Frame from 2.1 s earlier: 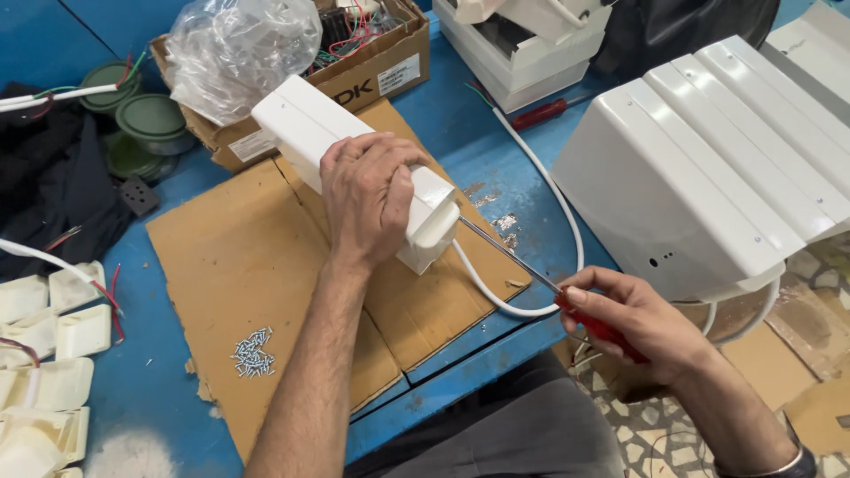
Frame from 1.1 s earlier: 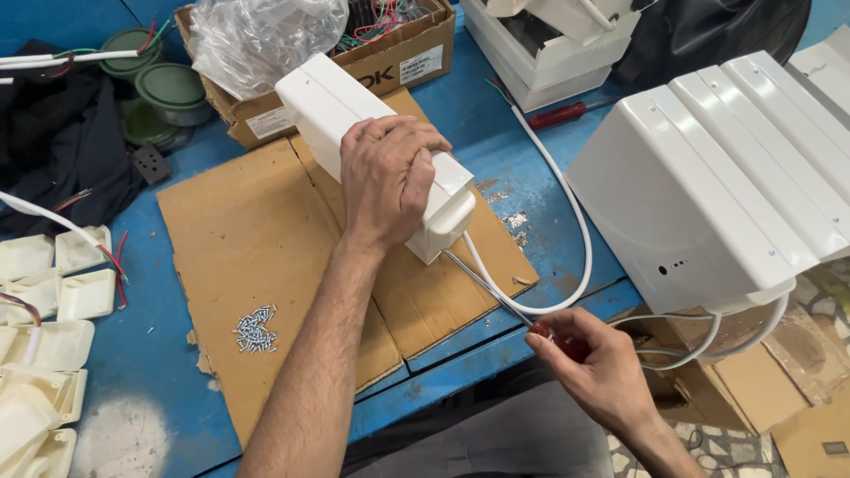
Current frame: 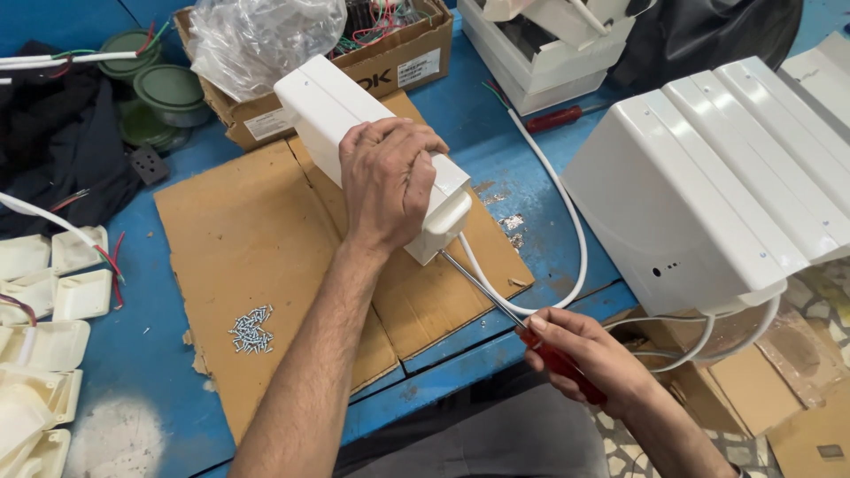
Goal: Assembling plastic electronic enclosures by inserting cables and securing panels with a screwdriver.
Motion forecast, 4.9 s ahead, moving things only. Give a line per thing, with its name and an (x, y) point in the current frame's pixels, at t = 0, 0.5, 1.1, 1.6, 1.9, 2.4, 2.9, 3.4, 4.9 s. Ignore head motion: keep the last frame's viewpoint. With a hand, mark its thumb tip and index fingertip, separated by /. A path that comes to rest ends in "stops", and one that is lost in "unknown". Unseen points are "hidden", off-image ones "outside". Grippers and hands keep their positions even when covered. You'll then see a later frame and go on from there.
red-handled screwdriver: (526, 329) (565, 301) (390, 342) (346, 304) stops
white enclosure with cable: (369, 154) (369, 154) (369, 154) (369, 154) (369, 154) (369, 154) (369, 154) (369, 154) (352, 175)
left hand: (427, 159)/(439, 153) (415, 213)/(394, 175) (366, 312)/(390, 317) (324, 306)/(289, 274) (332, 306)/(302, 287) (334, 307)/(308, 290) (337, 307)/(312, 290) (329, 308)/(305, 292) unknown
right hand: (540, 318)/(525, 337) (566, 323)/(571, 292) (428, 392)/(431, 338) (472, 230)/(473, 223) (465, 220)/(456, 234) (461, 219)/(455, 238) (473, 242)/(470, 240) (573, 331)/(575, 304) (355, 197)/(386, 126)

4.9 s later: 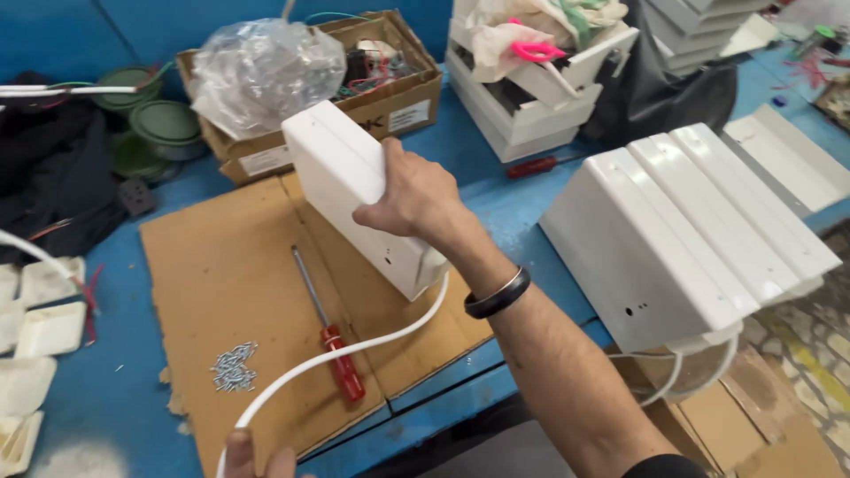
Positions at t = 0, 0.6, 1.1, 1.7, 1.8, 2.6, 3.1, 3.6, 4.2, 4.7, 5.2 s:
white enclosure with cable: (361, 199) (472, 179) (508, 275) (545, 275) (560, 275) (595, 262) stops
right hand: (362, 220)/(391, 158) (532, 202)/(541, 161) (579, 292)/(538, 287) (629, 314)/(600, 292) (643, 307)/(605, 291) (728, 291)/(721, 281) (702, 324)/(710, 309) (604, 374)/(609, 330) (502, 266)/(469, 252) (361, 298)/(369, 272) (336, 295)/(341, 270)

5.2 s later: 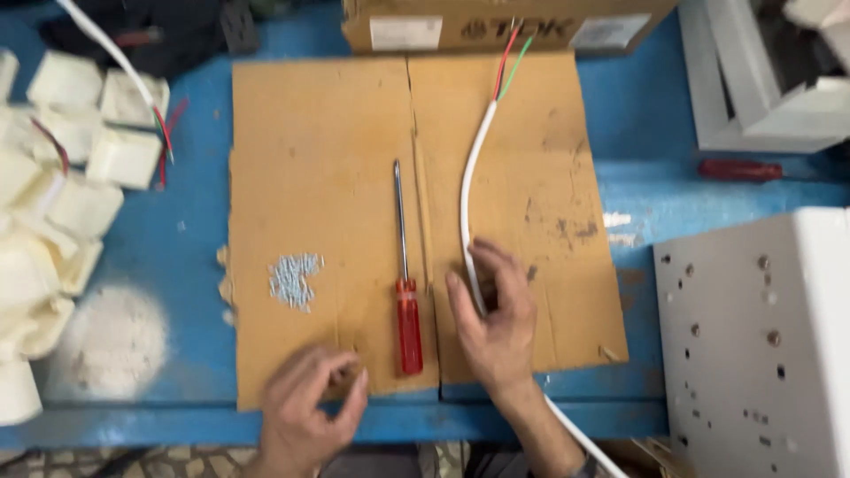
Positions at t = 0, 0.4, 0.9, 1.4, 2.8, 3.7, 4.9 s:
white enclosure with cable: (768, 348) (768, 348) (768, 348) (768, 348) (768, 348) (768, 348) (637, 318)
left hand: (359, 373)/(352, 362) (359, 372)/(347, 370) (349, 452)/(329, 443) outside unknown
right hand: (456, 279)/(474, 250) (463, 271)/(475, 252) (362, 357)/(366, 323) outside outside outside outside

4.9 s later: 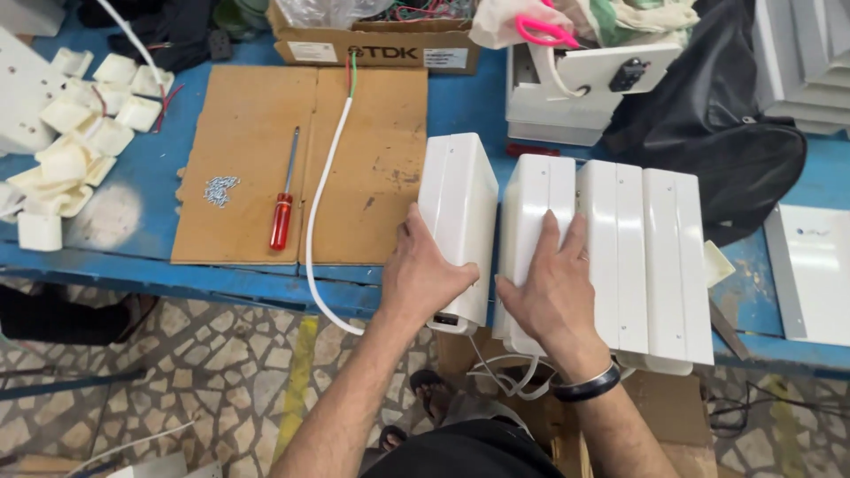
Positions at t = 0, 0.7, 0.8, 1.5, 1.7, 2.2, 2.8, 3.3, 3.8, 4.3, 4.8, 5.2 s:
white enclosure with cable: (458, 228) (443, 236) (420, 267) outside outside outside outside outside outside outside outside outside
white enclosure with cable: (537, 252) (547, 261) (541, 256) (215, 401) outside outside outside outside outside outside outside outside
left hand: (470, 266)/(406, 202) (437, 273)/(373, 224) (412, 313)/(345, 257) outside outside outside outside outside outside outside outside outside
right hand: (500, 285)/(556, 214) (517, 271)/(575, 210) (522, 268)/(580, 209) (228, 405)/(211, 316) outside outside outside outside outside outside outside outside

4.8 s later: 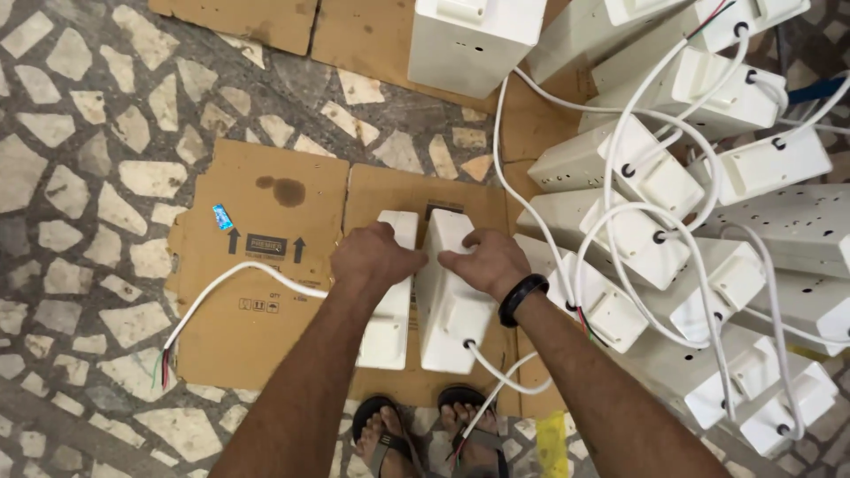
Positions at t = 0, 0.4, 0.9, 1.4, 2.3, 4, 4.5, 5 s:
white enclosure with cable: (389, 292) (395, 248) (384, 228) (382, 236) (424, 209) outside stops
white enclosure with cable: (454, 289) (456, 235) (455, 222) (484, 210) (482, 218) outside stops
left hand: (420, 263)/(389, 248) (426, 224)/(383, 191) (420, 217)/(345, 165) (412, 226)/(339, 177) (453, 202)/(392, 143) unknown
right hand: (443, 263)/(472, 247) (430, 240)/(492, 186) (425, 220)/(487, 191) (461, 209)/(535, 170) (450, 219)/(531, 172) outside outside outside

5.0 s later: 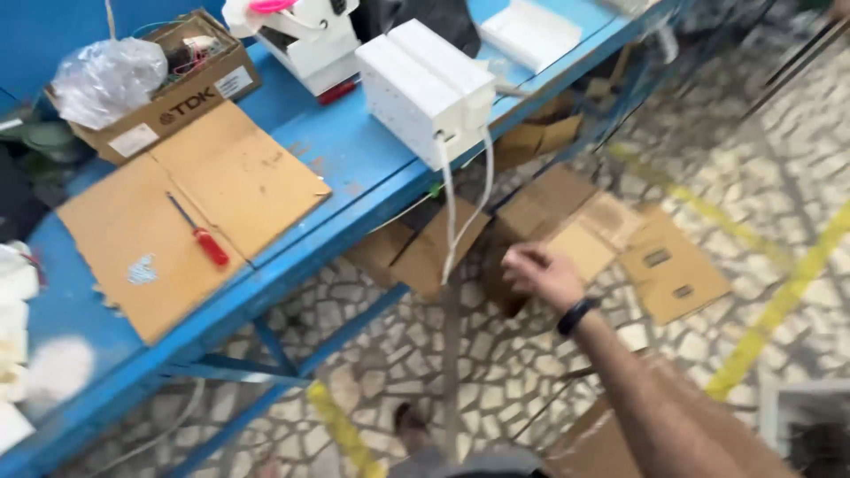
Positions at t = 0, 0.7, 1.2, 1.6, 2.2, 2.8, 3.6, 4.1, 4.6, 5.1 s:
white enclosure with cable: (409, 101) (403, 50) (382, 62) (388, 92) (383, 123) outside outside outside outside outside
white enclosure with cable: (445, 73) (432, 34) (421, 45) (429, 46) (426, 56) (270, 291) outside outside outside outside
right hand: (510, 252)/(507, 248) (430, 41)/(428, 19) (420, 62)/(433, 9) (422, 58)/(434, 21) (421, 60)/(435, 26) (276, 281)/(237, 241) outside outside outside outside

